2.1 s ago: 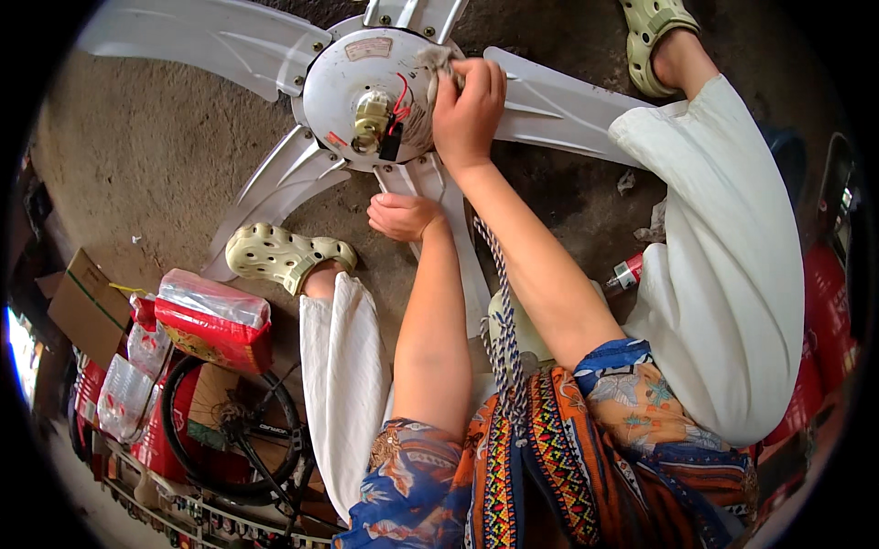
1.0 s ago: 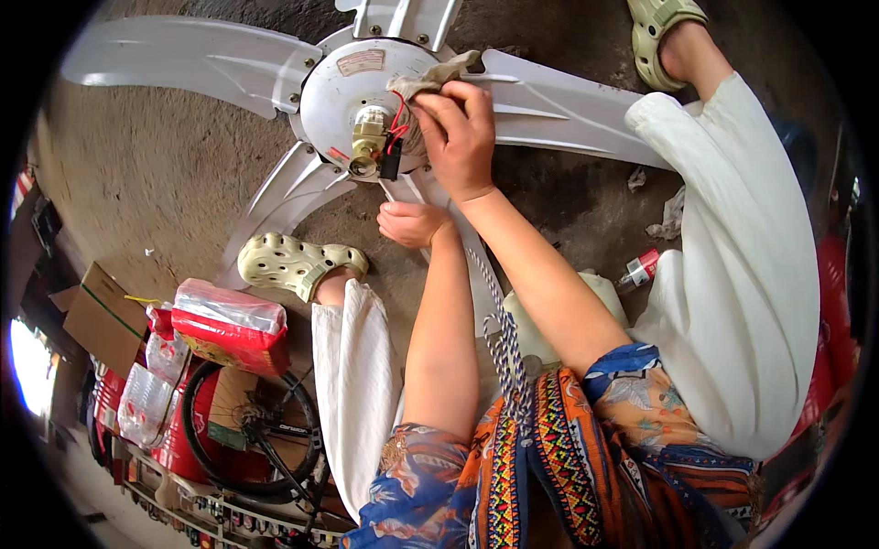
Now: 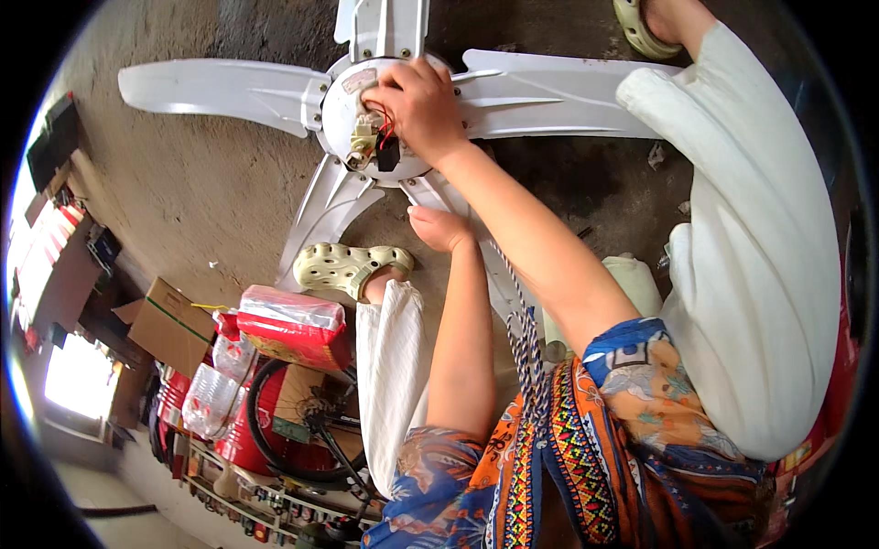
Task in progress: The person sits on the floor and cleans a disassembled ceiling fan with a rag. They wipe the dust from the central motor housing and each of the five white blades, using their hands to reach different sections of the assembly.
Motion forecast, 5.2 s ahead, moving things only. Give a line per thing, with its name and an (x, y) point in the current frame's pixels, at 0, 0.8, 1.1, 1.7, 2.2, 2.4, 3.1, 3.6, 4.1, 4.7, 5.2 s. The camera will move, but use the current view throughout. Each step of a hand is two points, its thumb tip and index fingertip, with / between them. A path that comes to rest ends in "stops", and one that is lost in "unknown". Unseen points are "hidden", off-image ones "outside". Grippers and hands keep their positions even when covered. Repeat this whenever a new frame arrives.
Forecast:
white five-blade ceiling fan: (385, 121) (374, 124) (371, 114) (341, 105) (363, 137) (363, 137) (363, 112) (344, 96) (344, 93) (345, 68) (340, 68)
crumpled grey rag: hidden hidden (432, 152) (469, 154) (484, 132) (485, 141) (477, 178) (496, 179) (498, 187) (495, 185) (499, 169)
left hand: (409, 207)/(425, 208) (452, 196)/(420, 204) (442, 195)/(411, 209) (417, 195)/(413, 200) (407, 314)/(386, 312) (416, 200)/(401, 208) (442, 237)/(441, 253) (426, 212)/(426, 228) (425, 206)/(426, 223) (440, 200)/(445, 215) (432, 198)/(428, 204)
right hand: (375, 107)/(374, 103) (390, 119)/(397, 115) (436, 152)/(442, 149) (477, 140)/(476, 139) (480, 116)/(476, 119) (486, 115)/(483, 117) (474, 164)/(470, 168) (492, 161)/(488, 165) (494, 172)/(491, 177) (486, 172)/(486, 177) (484, 159)/(486, 163)

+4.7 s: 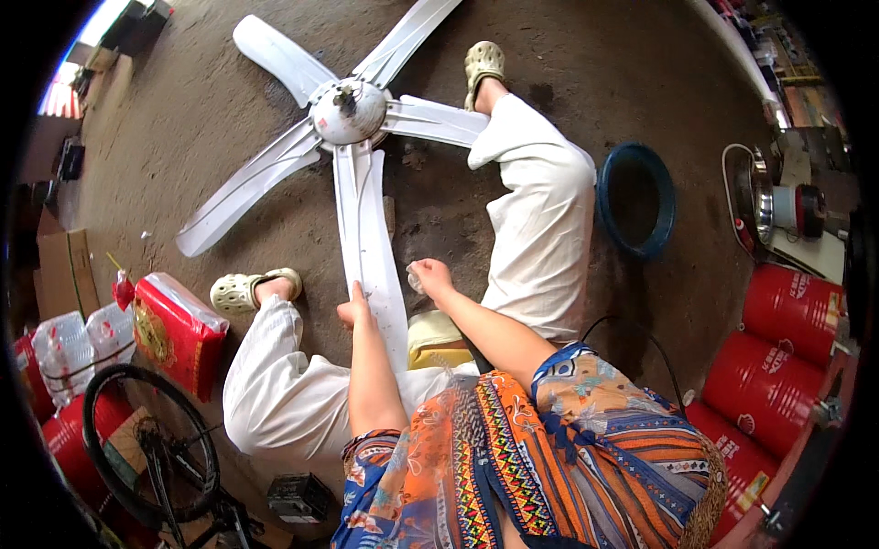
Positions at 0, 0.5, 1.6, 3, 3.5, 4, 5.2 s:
white five-blade ceiling fan: (347, 111) (343, 114) (347, 89) (347, 101) (347, 101) (347, 101) (342, 91)
crumpled grey rag: (415, 280) (423, 265) (438, 266) (415, 278) (423, 259) (450, 247) (464, 216)
left hand: (358, 282)/(357, 302) (352, 281)/(345, 288) (371, 236)/(366, 229) (398, 284)/(397, 282) (403, 294)/(401, 294) (345, 278)/(342, 279) (330, 248)/(289, 228)
right hand: (411, 264)/(409, 270) (414, 249)/(414, 256) (433, 246)/(435, 250) (414, 261)/(414, 265) (420, 251)/(413, 253) (482, 231)/(470, 224) (484, 195)/(473, 199)

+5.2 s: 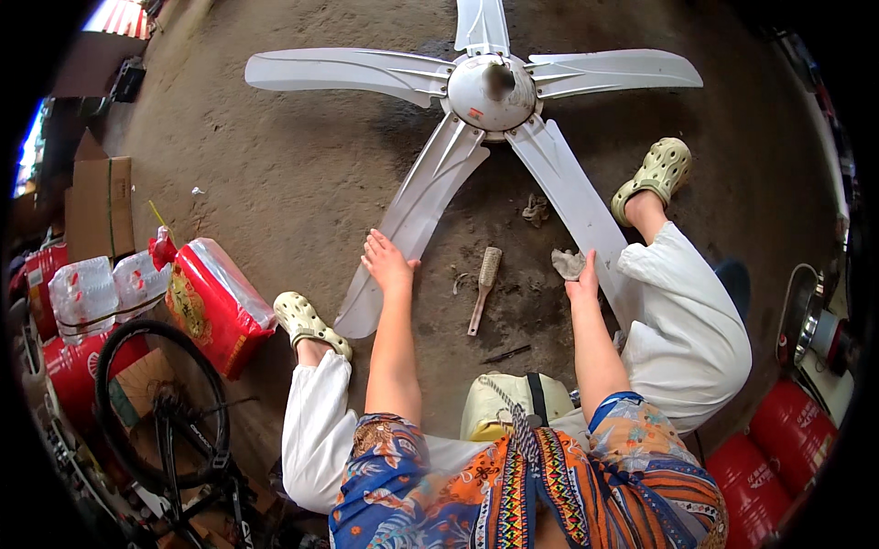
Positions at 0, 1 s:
white five-blade ceiling fan: (492, 93) (478, 131)
crumpled grey rag: (567, 264) (548, 287)
left hand: (416, 264)/(373, 231) (456, 326)/(416, 323)
right hand: (596, 249)/(581, 248) (575, 270)/(559, 273)

